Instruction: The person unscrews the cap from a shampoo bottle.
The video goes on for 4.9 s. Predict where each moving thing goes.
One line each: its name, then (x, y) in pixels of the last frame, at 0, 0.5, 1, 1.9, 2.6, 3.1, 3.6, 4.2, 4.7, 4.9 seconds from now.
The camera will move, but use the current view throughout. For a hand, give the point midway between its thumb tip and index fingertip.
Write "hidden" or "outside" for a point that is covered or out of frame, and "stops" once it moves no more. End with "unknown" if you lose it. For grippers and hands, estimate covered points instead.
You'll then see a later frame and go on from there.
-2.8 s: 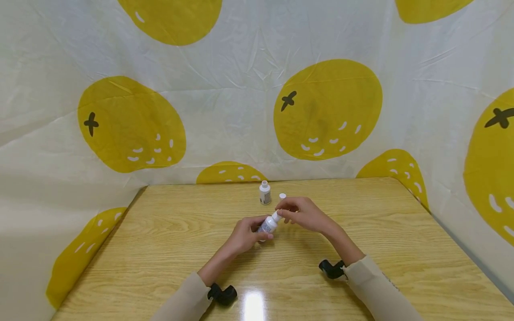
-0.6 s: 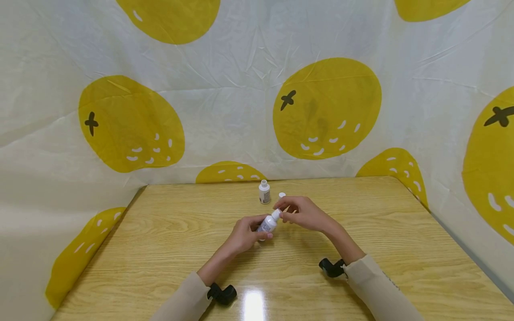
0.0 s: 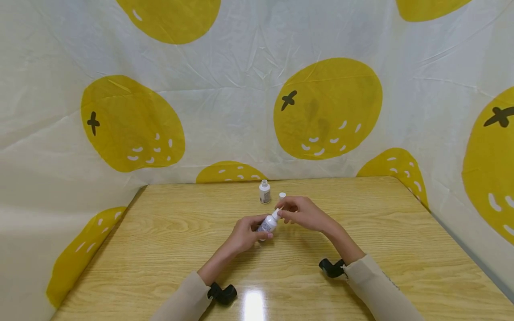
small white shampoo bottle: (267, 226) (267, 226) (268, 226) (268, 226) (268, 226) (267, 226) (262, 223) (252, 216) (239, 208) (232, 203)
small white bottle cap: (276, 214) (277, 213) (278, 213) (277, 213) (281, 212) (285, 207) (285, 209) (283, 211) stops
left hand: (278, 226) (279, 226) (279, 226) (279, 226) (279, 226) (277, 226) (271, 223) (260, 215) (247, 207) (240, 202)

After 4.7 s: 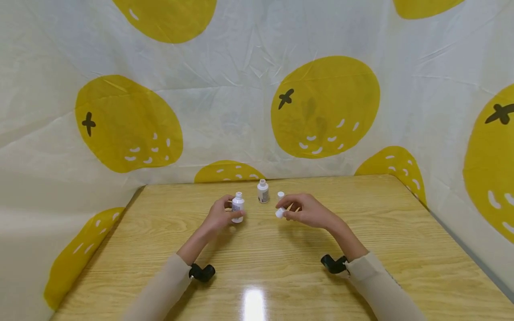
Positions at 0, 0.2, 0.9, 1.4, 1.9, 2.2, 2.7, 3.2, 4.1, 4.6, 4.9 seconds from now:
small white shampoo bottle: (238, 208) (230, 203) (219, 193) stops
small white bottle cap: (280, 212) (280, 213) (279, 214) (280, 215) (280, 215) (280, 215) (280, 215) (280, 215) (278, 211) (263, 201) (249, 197)
left hand: (246, 206) (238, 202) (225, 191) (224, 193) stops
right hand: (285, 214) (285, 214) (284, 215) (284, 215) (285, 215) (285, 215) (285, 216) (285, 216) (283, 212) (266, 202) (253, 198)

